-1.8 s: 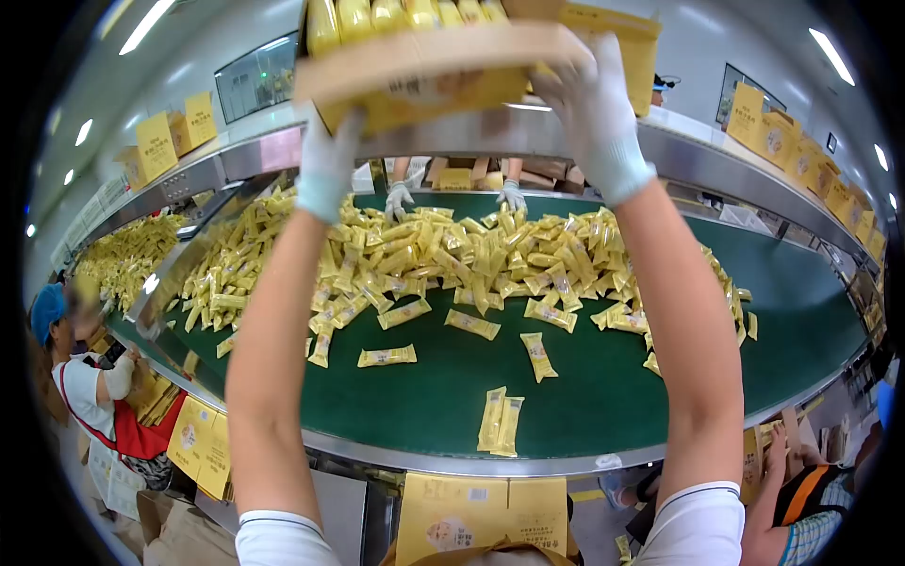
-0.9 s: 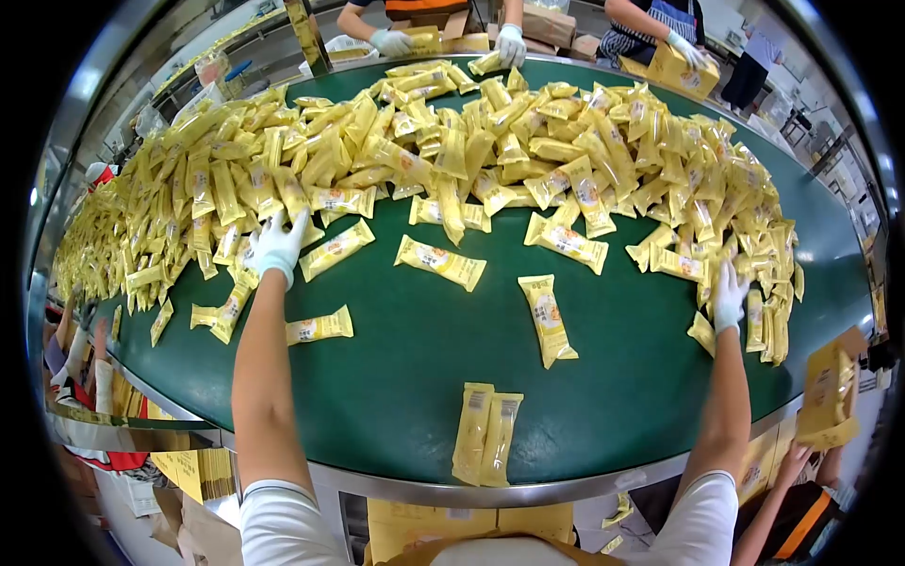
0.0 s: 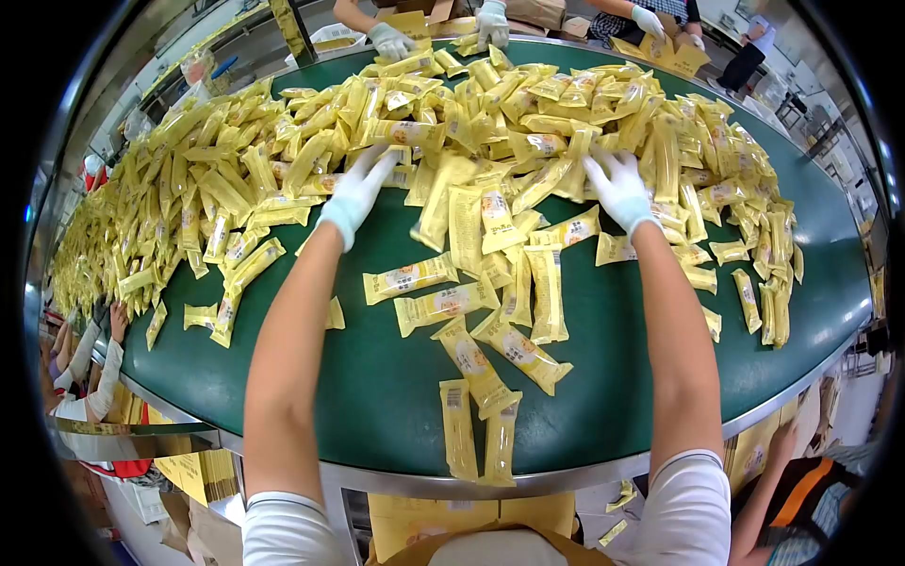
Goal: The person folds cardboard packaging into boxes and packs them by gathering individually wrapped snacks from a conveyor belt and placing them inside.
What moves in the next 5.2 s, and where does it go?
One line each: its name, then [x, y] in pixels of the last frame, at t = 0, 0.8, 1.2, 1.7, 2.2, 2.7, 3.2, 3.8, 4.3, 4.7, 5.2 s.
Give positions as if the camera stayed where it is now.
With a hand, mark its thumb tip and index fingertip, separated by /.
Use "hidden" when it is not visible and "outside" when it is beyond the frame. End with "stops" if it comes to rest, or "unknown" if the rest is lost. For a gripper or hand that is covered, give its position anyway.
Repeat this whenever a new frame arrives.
yellow folding cardboard box: [471, 515] [471, 515] [471, 515] [472, 522] outside outside outside outside outside [499, 543] outside
left hand: [401, 160]/[393, 146] [485, 367]/[487, 295] [467, 472]/[486, 455] [381, 499]/[352, 480] outside/[356, 541] outside outside outside outside/[467, 565] [447, 516]/[444, 506] [406, 556]/[392, 527]
right hand: [580, 165]/[592, 151] [569, 290]/[573, 266] [527, 404]/[549, 358] [572, 502]/[594, 480] [609, 562]/[620, 521] outside/[673, 534] outside outside/[579, 550] [594, 559]/[625, 519] outside outside/[593, 533]

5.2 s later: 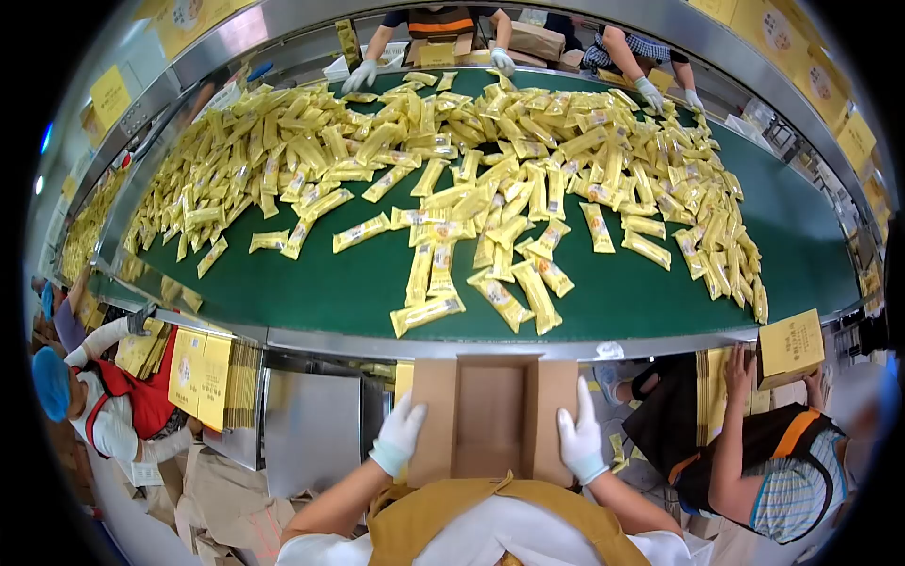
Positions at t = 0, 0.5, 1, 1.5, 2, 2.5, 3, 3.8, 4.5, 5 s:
bunch of yellow wrapped snacks: [428, 294] [426, 274] [432, 295] [432, 290] [425, 271] [410, 284] [410, 287] [383, 252] [378, 327] [512, 402]
bunch of yellow wrapped snacks: [520, 294] [513, 280] [547, 297] [570, 305] [560, 268] [567, 293] [545, 267] [503, 305] [513, 407] [482, 456]
left hand: [428, 411]/[419, 382] [463, 290]/[451, 252] [420, 348]/[422, 309] [423, 326]/[419, 296] [430, 289]/[411, 273] [423, 308]/[407, 262] [415, 311]/[393, 262] [395, 279]/[373, 240] [343, 314]/[387, 292] [507, 419]/[520, 356]
right hand: [556, 413]/[580, 378] [500, 305]/[517, 260] [556, 322]/[558, 291] [587, 328]/[589, 304] [564, 291]/[579, 279] [572, 312]/[584, 279] [521, 269]/[552, 262] [504, 335]/[508, 292] [536, 435]/[503, 364] [484, 468]/[474, 444]

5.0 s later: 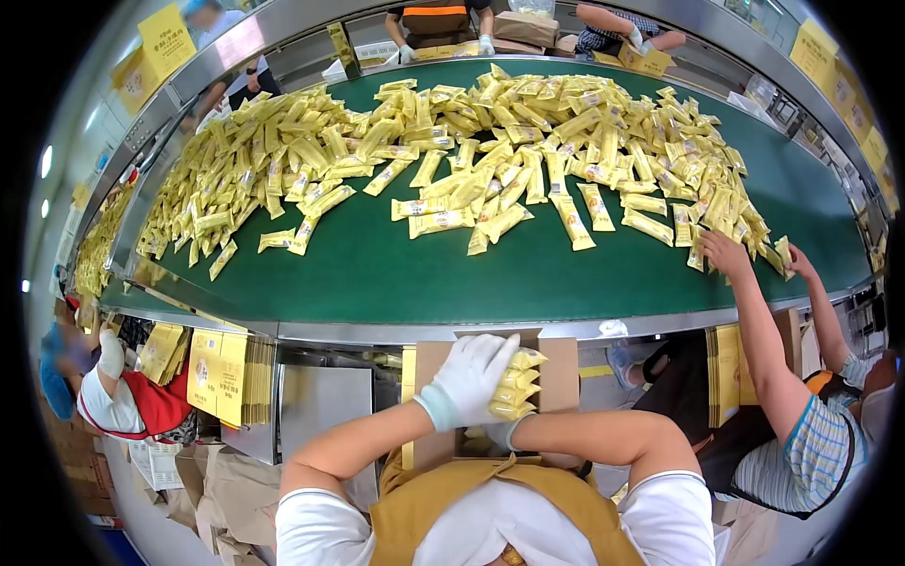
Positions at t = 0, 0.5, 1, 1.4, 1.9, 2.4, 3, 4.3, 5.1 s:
bunch of yellow wrapped snacks: [509, 379] [506, 375] [502, 379] [491, 373] stops
bunch of yellow wrapped snacks: hidden hidden hidden [444, 203] [471, 234] [462, 255] [431, 249] [428, 291] [429, 255]
bunch of yellow wrapped snacks: hidden hidden hidden hidden [524, 230] [579, 251] [563, 251] [524, 256] [481, 255]
left hand: [506, 397]/[515, 333] [505, 374]/[515, 340] [504, 399]/[515, 352] [468, 240]/[464, 225] [492, 250]/[480, 212] [468, 264]/[451, 245] [440, 270]/[415, 268] [436, 319]/[404, 264] [431, 287]/[420, 242]
right hand: [490, 451]/[481, 427] [483, 431]/[477, 416] [481, 439]/[481, 423] [555, 236]/[551, 229] [504, 218]/[520, 199] [572, 274]/[588, 245] [561, 275]/[566, 245] [528, 281]/[530, 241] [498, 282]/[484, 238]

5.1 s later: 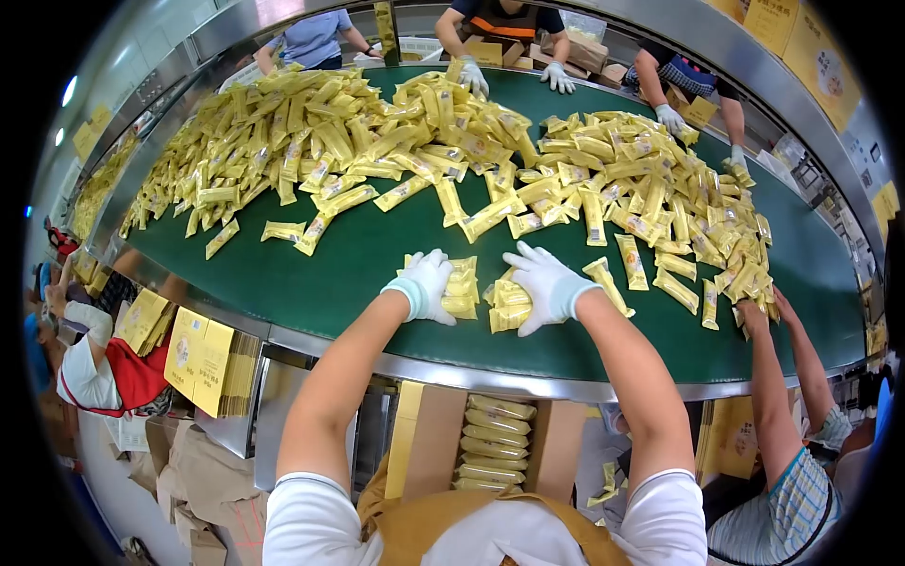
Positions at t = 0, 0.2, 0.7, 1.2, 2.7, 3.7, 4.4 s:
bunch of yellow wrapped snacks: [452, 287] [453, 291] [454, 299] [427, 291] [468, 417] stops
bunch of yellow wrapped snacks: [512, 301] [511, 314] [541, 343] [572, 333] [462, 462] stops
bunch of yellow wrapped snacks: hidden hidden hidden hidden hidden [434, 304] [502, 247]
left hand: [450, 324]/[445, 271] [450, 325]/[445, 272] [462, 329]/[443, 265] [440, 320]/[398, 267] [447, 344]/[474, 341] [432, 319]/[436, 288] [496, 270]/[483, 247]
right hand: [526, 335]/[517, 281] [521, 349]/[517, 306] [533, 372]/[553, 308] [550, 369]/[580, 308] [637, 325]/[636, 311] [552, 331]/[579, 297] [556, 357]/[569, 334]

